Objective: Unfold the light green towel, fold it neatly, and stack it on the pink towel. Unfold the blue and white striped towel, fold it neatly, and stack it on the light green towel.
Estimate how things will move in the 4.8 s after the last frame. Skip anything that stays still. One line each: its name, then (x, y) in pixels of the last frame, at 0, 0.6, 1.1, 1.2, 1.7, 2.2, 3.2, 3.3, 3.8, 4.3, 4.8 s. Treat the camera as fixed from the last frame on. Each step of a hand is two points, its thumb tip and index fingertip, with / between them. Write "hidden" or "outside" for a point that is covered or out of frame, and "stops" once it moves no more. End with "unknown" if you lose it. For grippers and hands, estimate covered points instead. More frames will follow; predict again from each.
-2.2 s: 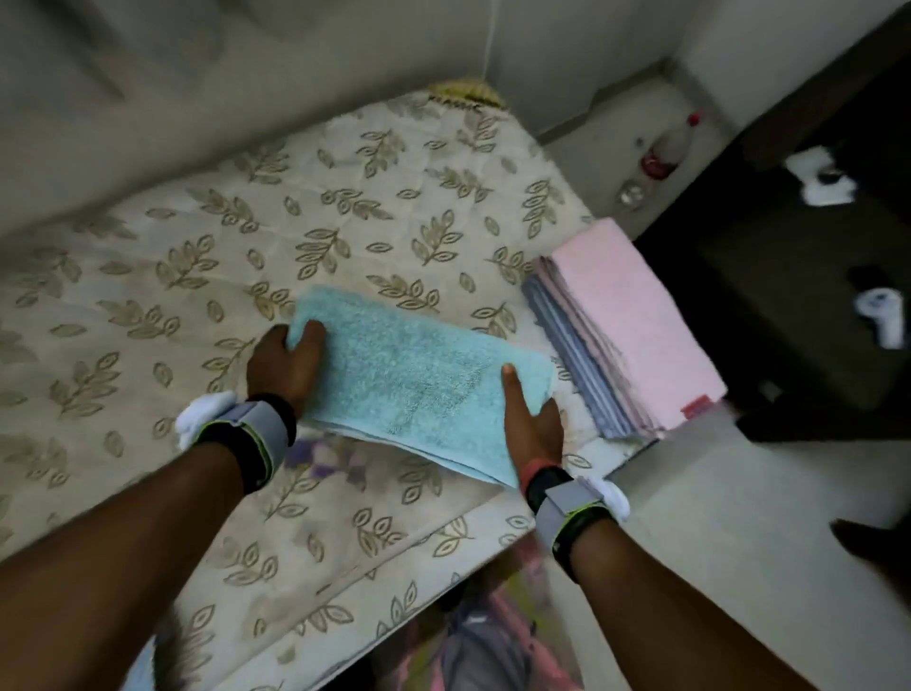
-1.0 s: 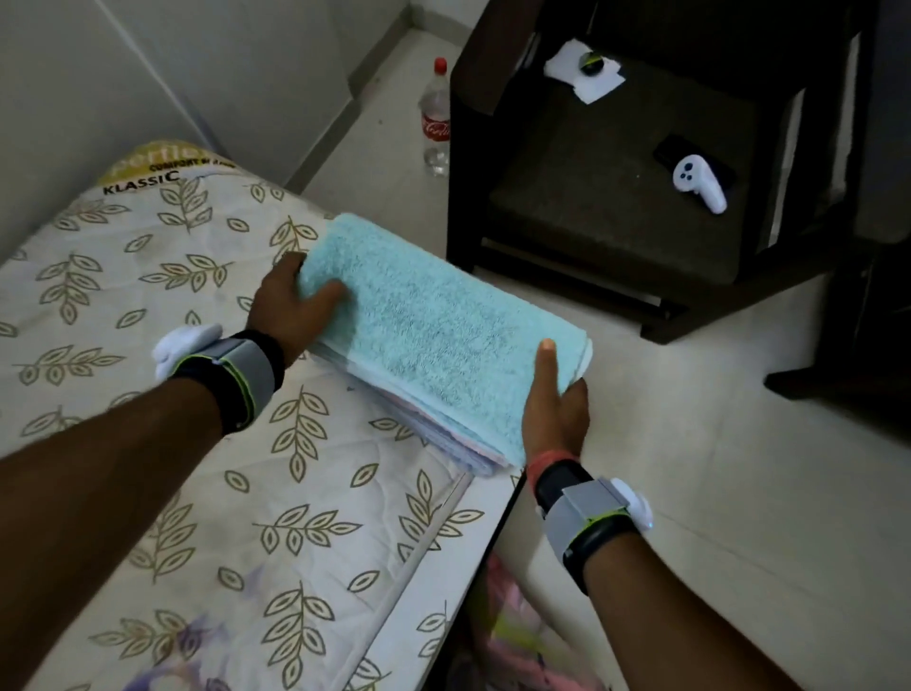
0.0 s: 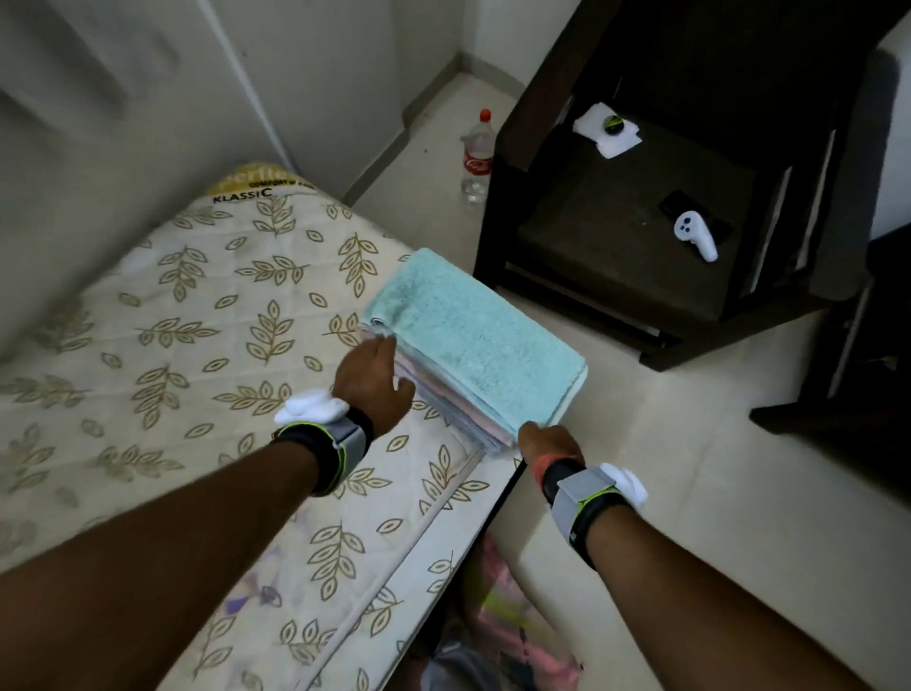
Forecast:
left hand: (411, 377)/(388, 337) (164, 553)/(124, 489) outside outside outside outside outside unknown
right hand: (529, 426)/(532, 444) (323, 470)/(353, 473) outside outside outside outside unknown

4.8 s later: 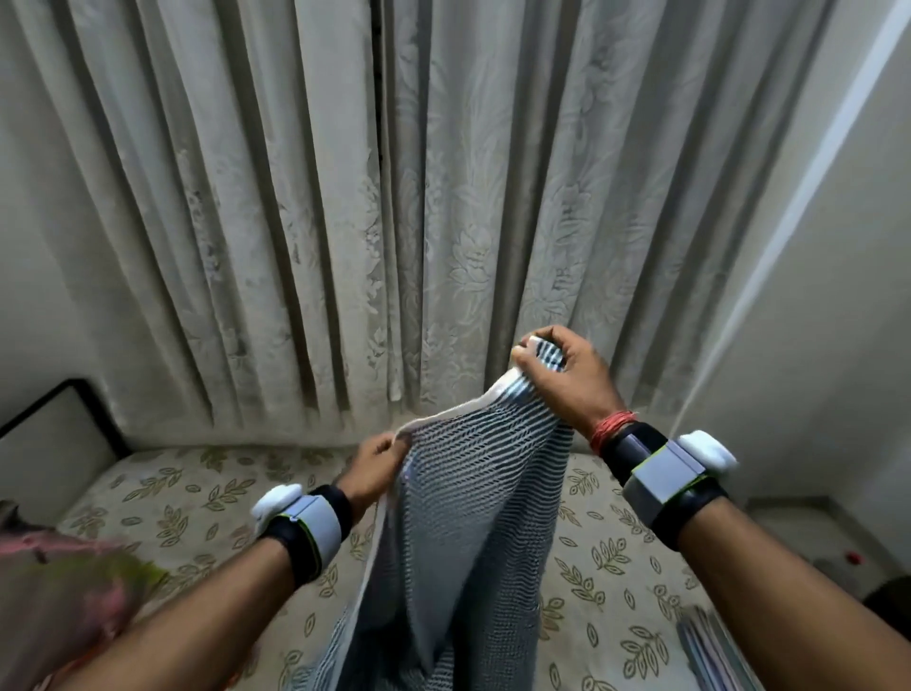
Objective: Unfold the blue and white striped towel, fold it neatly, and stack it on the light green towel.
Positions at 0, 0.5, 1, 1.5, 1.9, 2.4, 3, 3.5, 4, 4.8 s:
blue and white striped towel: (463, 541) (451, 549) (464, 487) (436, 514) (436, 518) (463, 487) (458, 524) (446, 555) (463, 504) (464, 575)
left hand: (416, 432)/(420, 455) (471, 417)/(482, 405) (352, 468)/(356, 479) (434, 372)/(417, 391) (437, 405)/(423, 420) (323, 487)/(325, 488) (366, 440)/(360, 467) (440, 446)/(428, 455) (351, 469)/(355, 475) (417, 461)/(415, 473)
right hand: (516, 349)/(522, 351) (493, 398)/(498, 411) (578, 300)/(579, 323) (504, 397)/(513, 366) (487, 378)/(504, 401) (534, 318)/(532, 343) (533, 366)/(543, 349) (468, 440)/(478, 447) (521, 386)/(519, 396) (493, 439)/(513, 445)

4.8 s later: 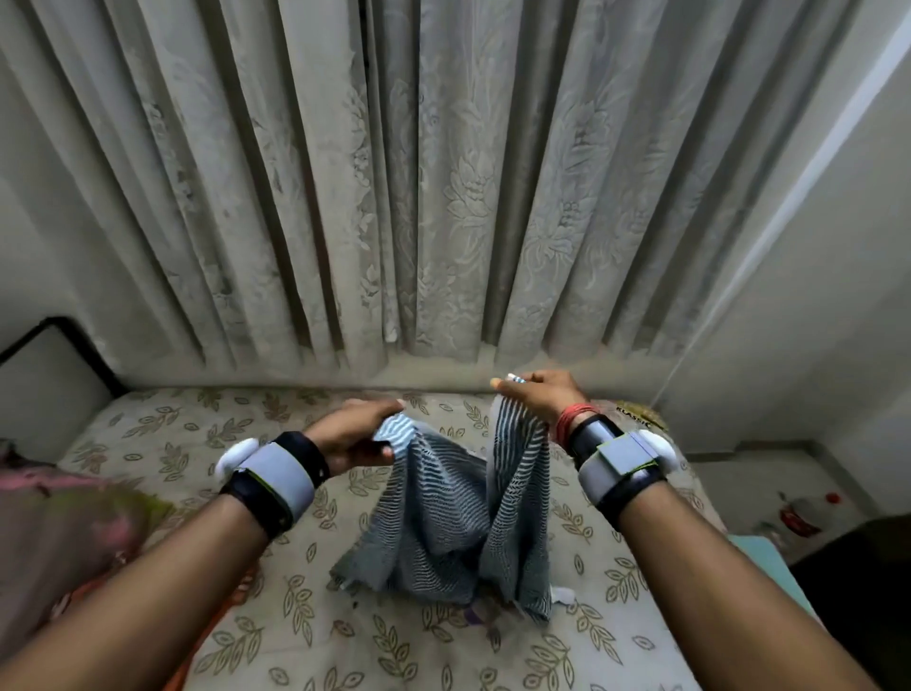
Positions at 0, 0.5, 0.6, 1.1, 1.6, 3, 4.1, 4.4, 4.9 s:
blue and white striped towel: (455, 520) (451, 547) (446, 554) (435, 563) (448, 552) (452, 472) (484, 454) (483, 464) (479, 462)
left hand: (408, 408)/(406, 421) (436, 440)/(446, 449) (439, 446)/(451, 453) (436, 463)/(446, 473) (441, 460)/(449, 479) unknown
right hand: (489, 387)/(510, 393) (444, 436)/(442, 430) (435, 452)/(431, 444) (420, 498)/(428, 470) (456, 446)/(449, 428) (525, 259)/(522, 256) (553, 245)/(553, 242) (566, 253)/(567, 250) (586, 263)/(588, 259)

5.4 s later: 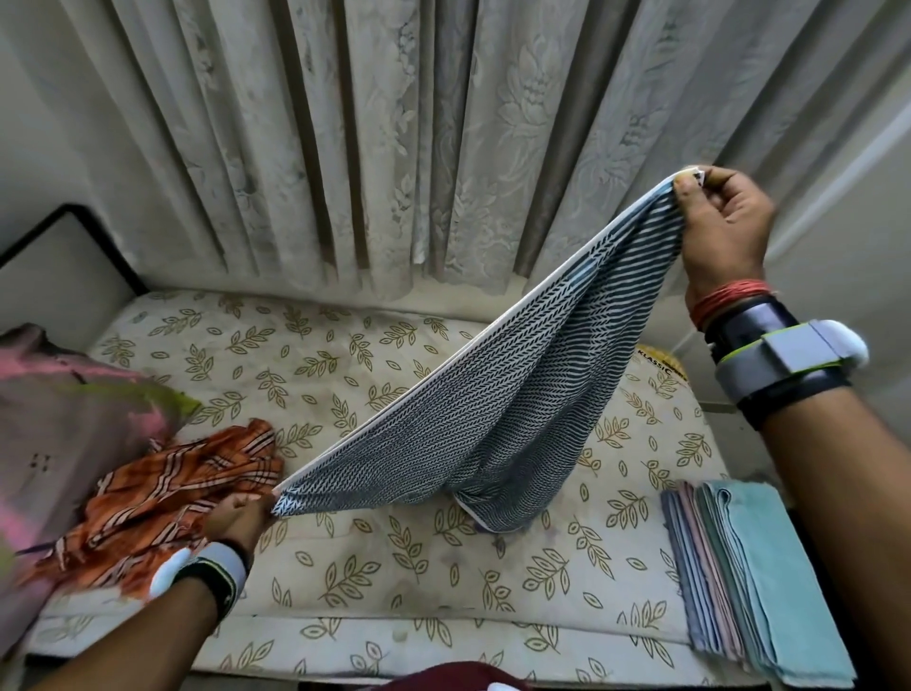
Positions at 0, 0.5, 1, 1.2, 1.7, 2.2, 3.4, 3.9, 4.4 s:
blue and white striped towel: (520, 392) (517, 393) (486, 411) (460, 422) (446, 463) (444, 511) (450, 487) (476, 480) (479, 480)
left hand: (283, 493)/(269, 505) (292, 443)/(296, 451) (409, 249)/(421, 258) (347, 207)/(351, 208) (403, 307)/(407, 295) (483, 332)/(480, 318) (425, 378)/(426, 388) (414, 437)/(417, 444) (411, 429)/(429, 414)
right hand: (680, 182)/(684, 177) (640, 195)/(640, 190) (587, 277)/(565, 283) (645, 241)/(641, 256) (559, 302)/(559, 304) (484, 343)/(484, 344) (543, 319)/(530, 311) (569, 313)/(558, 302) (579, 318)/(568, 305)

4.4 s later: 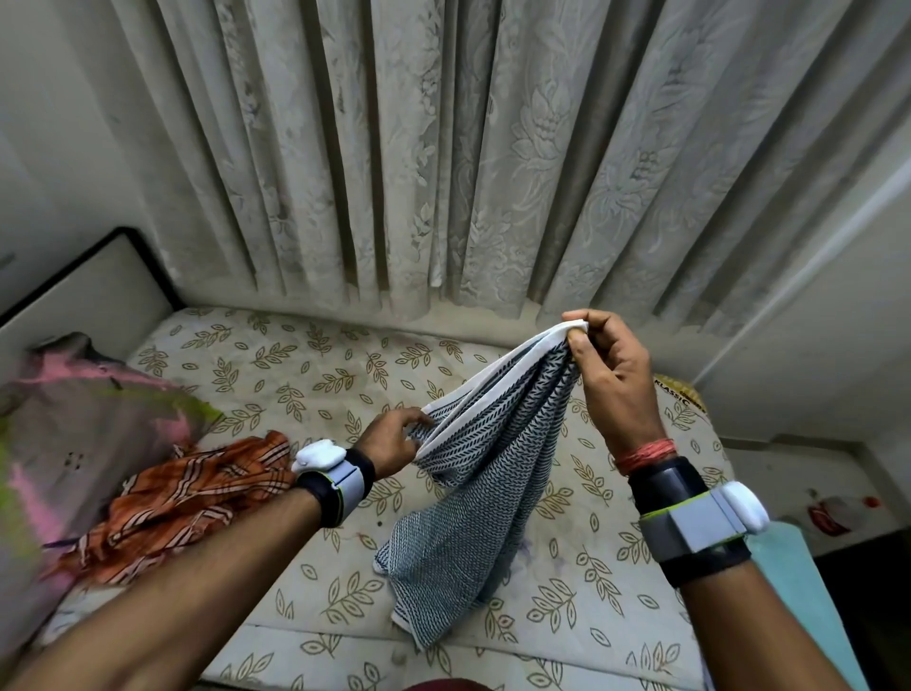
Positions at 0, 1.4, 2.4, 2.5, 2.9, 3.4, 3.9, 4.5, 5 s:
blue and white striped towel: (477, 492) (486, 482) (489, 349) (493, 319) (494, 279) (501, 335) (485, 386) (511, 229) (475, 397)
left hand: (416, 441)/(434, 428) (373, 406)/(372, 405) (375, 171)/(365, 193) (371, 146)/(370, 165) (354, 120)/(368, 135) (355, 168)/(351, 185) (392, 208)/(390, 212) (397, 134)/(398, 144) (362, 389)/(360, 396)
right hand: (573, 335)/(563, 323) (596, 345)/(588, 331) (687, 230)/(679, 217) (695, 210)/(686, 196) (683, 183)/(677, 174) (670, 232)/(659, 230) (650, 247)/(643, 248) (679, 169)/(675, 160) (594, 428)/(583, 424)

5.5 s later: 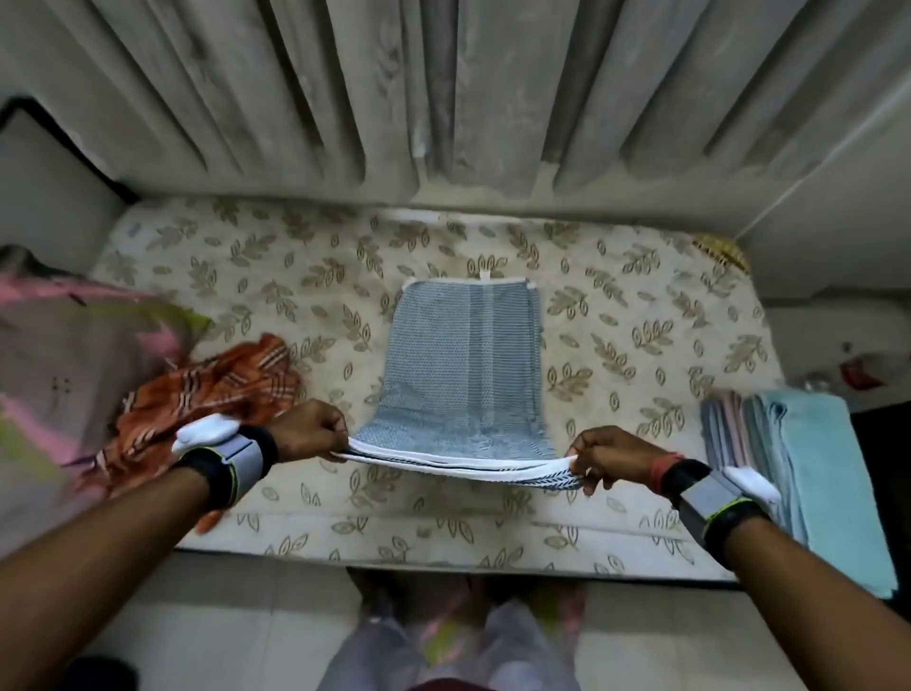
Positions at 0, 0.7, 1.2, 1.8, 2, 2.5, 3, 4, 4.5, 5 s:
blue and white striped towel: (463, 385) (458, 414) (456, 370) (456, 356) (457, 354) (457, 357) (458, 360) (464, 389) (460, 406) (461, 419)
left hand: (338, 452)/(335, 456) (383, 395)/(389, 393) (415, 286)/(414, 281) (406, 280)/(408, 283) (392, 268)/(401, 273) (435, 289)/(435, 289) (434, 311)/(425, 293) (454, 321)/(443, 296) (457, 366)/(446, 339) (452, 417)/(440, 388)
right hand: (580, 478)/(575, 477) (500, 396)/(504, 394) (489, 328)/(492, 310) (489, 327)/(492, 309) (489, 328)/(493, 309) (490, 327)/(493, 308) (489, 328)/(493, 309) (521, 290)/(532, 303) (527, 354)/(534, 369) (534, 405)/(536, 413)

